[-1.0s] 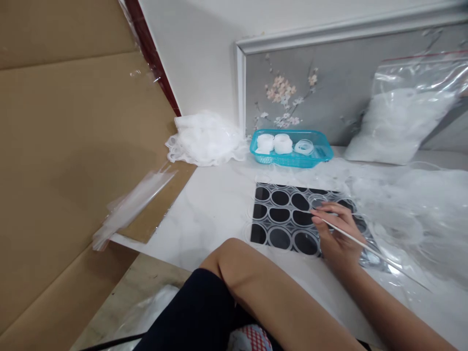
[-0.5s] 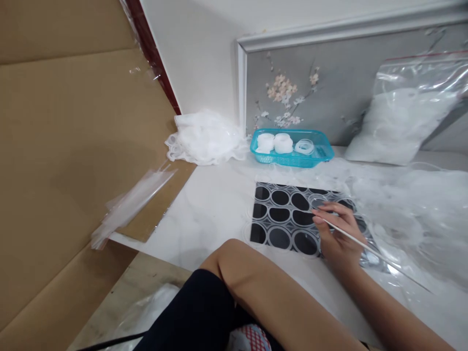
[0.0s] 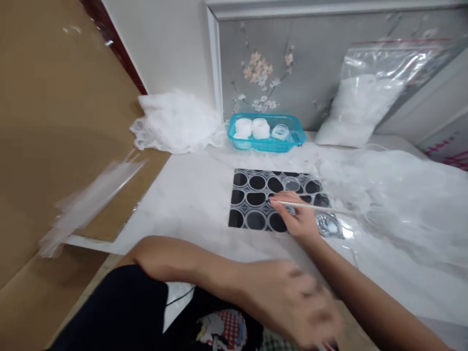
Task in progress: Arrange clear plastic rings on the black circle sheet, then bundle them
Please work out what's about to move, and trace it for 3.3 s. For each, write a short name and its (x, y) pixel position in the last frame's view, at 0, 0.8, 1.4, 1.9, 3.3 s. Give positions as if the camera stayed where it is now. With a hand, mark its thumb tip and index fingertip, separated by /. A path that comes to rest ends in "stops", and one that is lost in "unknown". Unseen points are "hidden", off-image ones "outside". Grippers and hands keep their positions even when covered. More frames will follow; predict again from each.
long flat white stick: (316, 208) (288, 211) (291, 256) (289, 261) (284, 256)
right hand: (274, 203)/(270, 203) (260, 222)/(257, 224) (263, 234)/(257, 236) (262, 231)/(256, 232) (261, 231)/(255, 231)

